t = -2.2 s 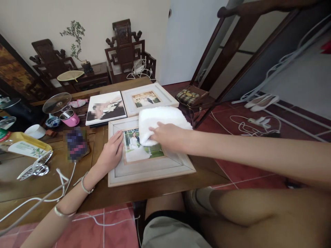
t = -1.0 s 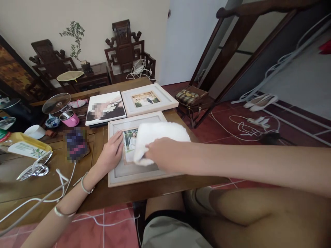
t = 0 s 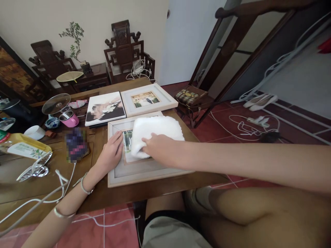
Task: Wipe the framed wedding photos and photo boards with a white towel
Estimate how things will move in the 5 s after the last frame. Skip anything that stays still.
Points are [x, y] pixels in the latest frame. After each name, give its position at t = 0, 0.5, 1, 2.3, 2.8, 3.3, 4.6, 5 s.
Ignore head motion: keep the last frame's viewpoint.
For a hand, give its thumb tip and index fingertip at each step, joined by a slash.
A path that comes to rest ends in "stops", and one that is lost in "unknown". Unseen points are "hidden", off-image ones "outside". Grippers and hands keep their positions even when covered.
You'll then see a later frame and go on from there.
white towel: [156, 134] [154, 141] [154, 137] [152, 151] [148, 121] [146, 157] [142, 118] [140, 130]
right hand: [159, 154]/[150, 153] [156, 159]/[144, 158] [157, 160]/[147, 158] [159, 170]/[148, 172] [151, 138]/[139, 136] [151, 183]/[142, 182] [143, 136]/[131, 133] [139, 149]/[133, 148]

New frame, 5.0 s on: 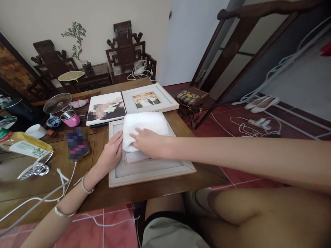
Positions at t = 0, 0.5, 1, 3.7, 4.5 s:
white towel: [145, 130] [147, 123] [141, 121] [164, 126] [159, 142]
left hand: [123, 143]/[127, 134] [124, 143]/[129, 135] [124, 142]/[130, 140] [119, 143]/[125, 134] [120, 139]/[117, 125]
right hand: [143, 149]/[136, 147] [148, 139]/[134, 136] [142, 137]/[128, 134] [155, 139]/[149, 138] [168, 155]/[149, 161]

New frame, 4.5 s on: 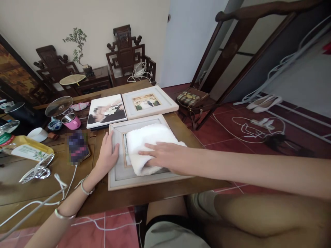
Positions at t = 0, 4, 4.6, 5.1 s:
white towel: [154, 147] [222, 113] [232, 92] [240, 73]
white photo board with couple close-up: [107, 110] [96, 100] [123, 135] [144, 163]
left hand: [117, 144]/[114, 130] [95, 82]/[91, 90] unknown
right hand: [162, 160]/[144, 166] [225, 137]/[224, 136] unknown

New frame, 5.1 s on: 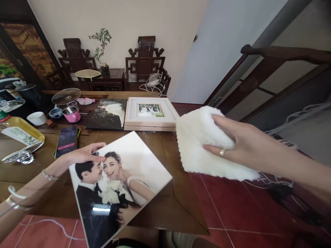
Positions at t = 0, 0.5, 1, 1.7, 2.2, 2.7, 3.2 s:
white towel: [209, 145] [178, 136] [177, 151] [146, 164] [122, 161] [127, 179] [117, 162]
white photo board with couple close-up: [117, 183] [132, 171] [136, 166] [127, 167] stops
left hand: [107, 159]/[108, 155] [126, 152]/[125, 144] [131, 150]/[130, 136] [103, 167]/[107, 149] [76, 178]/[84, 158] [75, 184]/[83, 165] [74, 177]/[82, 159]
right hand: [202, 144]/[206, 135] [190, 150]/[171, 149] [172, 162]/[161, 163] [145, 183]/[130, 181] [132, 177]/[112, 167] [135, 205]/[112, 193] [125, 180]/[106, 170]

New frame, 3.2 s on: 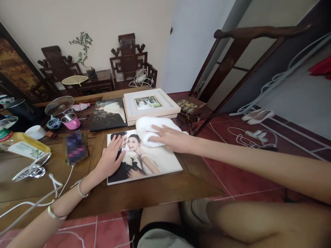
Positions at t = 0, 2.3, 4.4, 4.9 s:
white towel: [158, 131] hidden [146, 167] [145, 138]
left hand: [125, 151]/[124, 138] [117, 153]/[120, 142] [117, 151]/[121, 141] [117, 150]/[120, 140]

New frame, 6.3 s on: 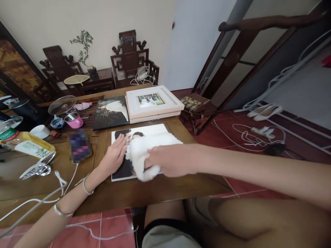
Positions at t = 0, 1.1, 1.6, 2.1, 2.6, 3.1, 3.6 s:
white towel: [154, 154] [140, 130] [172, 128] [180, 147] [176, 140] [171, 140] [180, 158]
right hand: [161, 167]/[148, 175] [140, 138]/[127, 139] [180, 134]/[161, 136] [189, 153]/[168, 161] [187, 150]/[167, 157] [178, 149]/[159, 152] [193, 167]/[171, 177]

